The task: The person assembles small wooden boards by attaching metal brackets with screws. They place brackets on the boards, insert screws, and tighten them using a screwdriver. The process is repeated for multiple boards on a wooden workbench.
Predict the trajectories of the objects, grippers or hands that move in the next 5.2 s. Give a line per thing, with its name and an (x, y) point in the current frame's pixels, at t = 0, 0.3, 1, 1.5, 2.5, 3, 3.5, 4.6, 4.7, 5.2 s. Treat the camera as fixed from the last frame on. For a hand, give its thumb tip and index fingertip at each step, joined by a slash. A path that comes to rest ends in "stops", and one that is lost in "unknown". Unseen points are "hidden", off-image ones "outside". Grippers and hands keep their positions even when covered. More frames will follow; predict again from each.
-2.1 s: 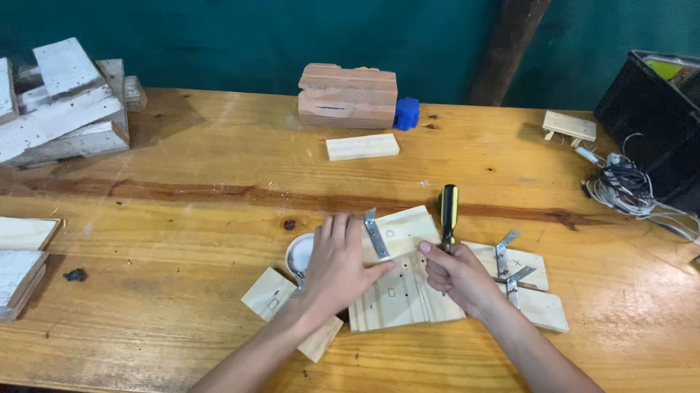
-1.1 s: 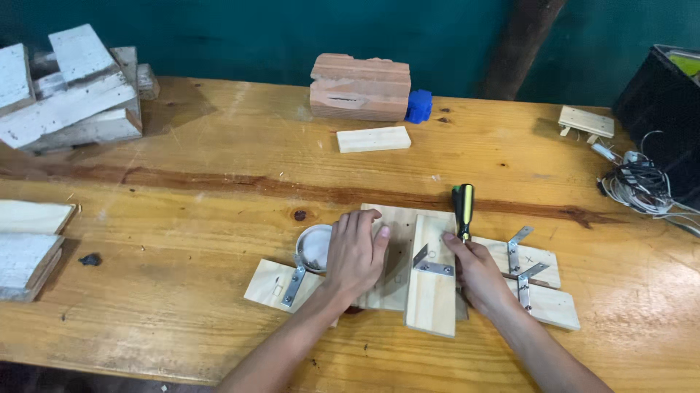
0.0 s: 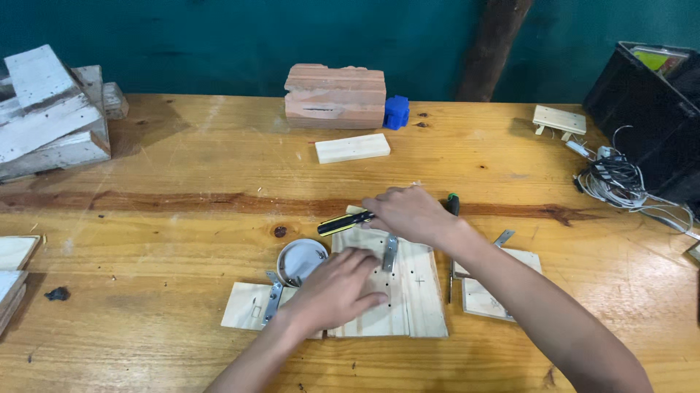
yellow and black screwdriver: (359, 219) (353, 222) (394, 245) (384, 243) (394, 238) (393, 238) (393, 237) (392, 244) (393, 246) (397, 279)
small wooden board with metal bracket: (366, 216) (369, 223) (392, 223) (386, 220) stops
left hand: (389, 298)/(379, 264) (394, 306)/(389, 259) (390, 299)/(383, 260) (389, 299)/(380, 254) (387, 304)/(384, 256) (388, 309)/(387, 254) (388, 306)/(383, 254) (389, 303)/(384, 255) (390, 303)/(382, 250) (316, 264)/(343, 258)
right hand: (364, 229)/(371, 209) (359, 227)/(361, 208) (404, 255)/(402, 249) (393, 251)/(393, 253) (401, 248)/(399, 247) (400, 248)/(397, 246) (400, 246)/(400, 250) (402, 257)/(403, 257) (402, 258)/(402, 260) (404, 288)/(407, 285)

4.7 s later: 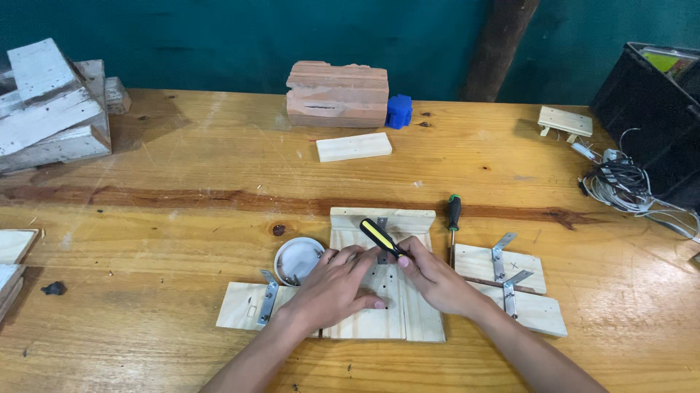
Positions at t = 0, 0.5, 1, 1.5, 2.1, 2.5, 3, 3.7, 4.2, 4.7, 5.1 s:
yellow and black screwdriver: (392, 247) (395, 279) (378, 298) (383, 300) stops
small metal screw: hidden hidden hidden hidden hidden (341, 246) (384, 253) (384, 257) (377, 253) (382, 256) (387, 255)
left hand: (386, 304)/(380, 251) (311, 263)/(339, 258) (276, 240)/(286, 237) (276, 244)/(279, 239) (271, 240)/(280, 236) (337, 259)/(339, 242) (374, 259)/(378, 243) (376, 259)/(375, 239) (378, 261)/(375, 244) (374, 256)/(379, 251) (381, 257)/(385, 256)
right hand: (400, 259)/(399, 261) (401, 289)/(404, 286) (358, 283)/(368, 271) (310, 272)/(312, 264) (301, 273)/(302, 266) (342, 256)/(338, 246) (393, 260)/(389, 253) (392, 256)/(388, 252) (386, 258)/(380, 253) (390, 260)/(390, 256) (397, 262)/(395, 257)

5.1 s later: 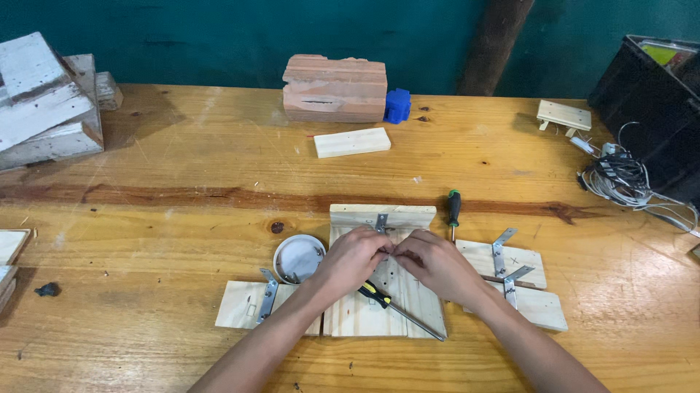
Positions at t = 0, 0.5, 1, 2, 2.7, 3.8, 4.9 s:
yellow and black screwdriver: (386, 301) (380, 295) (433, 230) (413, 222) (408, 203) (410, 208) (408, 200)
left hand: (384, 254)/(387, 254) (383, 256)/(387, 250) (400, 221)/(405, 204) (384, 255)/(386, 255) (424, 202)/(409, 177) (432, 201)/(422, 180) (429, 209)/(415, 198)
right hand: (400, 260)/(397, 255) (376, 303)/(381, 287) (427, 248)/(436, 218) (409, 233)/(422, 227) (393, 224)/(406, 225) (383, 235)/(400, 219) (385, 236)/(409, 225)

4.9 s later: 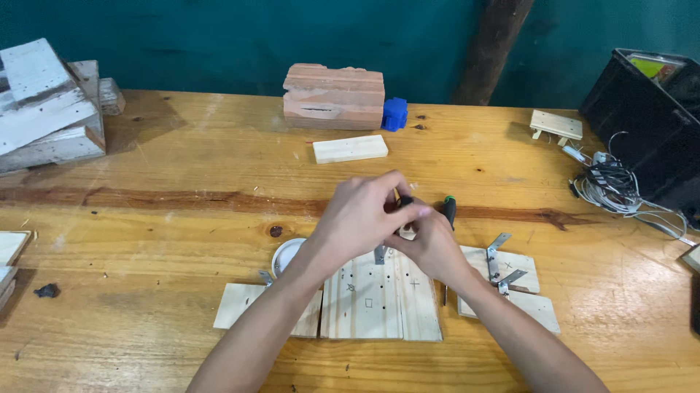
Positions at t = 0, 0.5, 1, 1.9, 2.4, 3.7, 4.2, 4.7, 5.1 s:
yellow and black screwdriver: (402, 205) (416, 214) (396, 218) (393, 222) (399, 207) (392, 224) (390, 225) (386, 222) (387, 219)
left hand: (422, 213)/(409, 203) (422, 223)/(402, 215) (412, 196)/(390, 205) (384, 217)/(389, 217) (396, 217)/(401, 205) (405, 212)/(405, 198) (399, 211)/(398, 206) (389, 216)/(406, 192) (414, 196)/(392, 190)
right hand: (380, 241)/(403, 230) (408, 278)/(416, 270) (385, 237)/(402, 241) (387, 243)/(404, 230) (415, 272)/(419, 270) (412, 276)/(430, 229) (408, 276)/(427, 232) stops

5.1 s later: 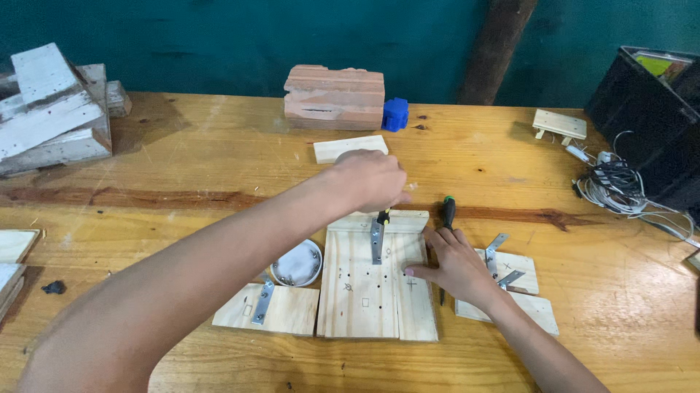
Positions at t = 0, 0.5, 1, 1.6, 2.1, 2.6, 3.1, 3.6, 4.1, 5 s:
yellow and black screwdriver: (384, 216) (381, 220) hidden hidden (393, 183) (388, 206) (383, 231) (379, 224) hidden hidden
left hand: (410, 194)/(389, 188) (407, 215)/(389, 202) (388, 215)/(389, 213) (403, 208)/(398, 217) (393, 211)/(384, 217) (419, 214)/(412, 225) (386, 219)/(390, 208) (393, 216)/(380, 203) (373, 213)/(369, 220) (395, 213)/(391, 215)

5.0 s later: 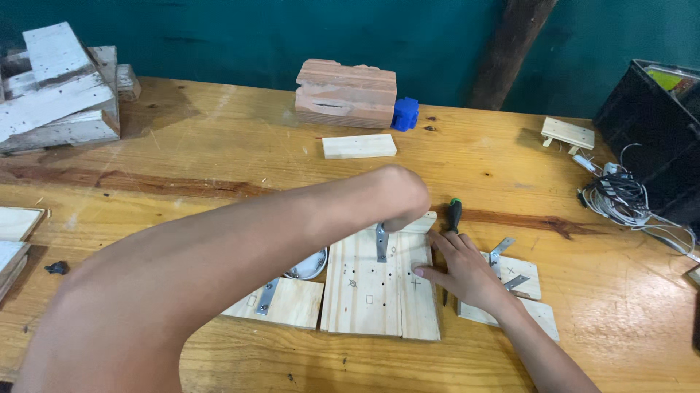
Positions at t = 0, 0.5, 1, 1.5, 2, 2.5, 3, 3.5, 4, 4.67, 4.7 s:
left hand: (402, 212)/(399, 213) (409, 210)/(402, 216) (387, 219)/(394, 204) (383, 221)/(381, 212) (385, 208)/(385, 203) (417, 208)/(412, 213) (423, 211)/(412, 221) (401, 219)/(393, 219) (384, 204)/(382, 210) (400, 217)/(393, 211) (400, 219)/(393, 212)

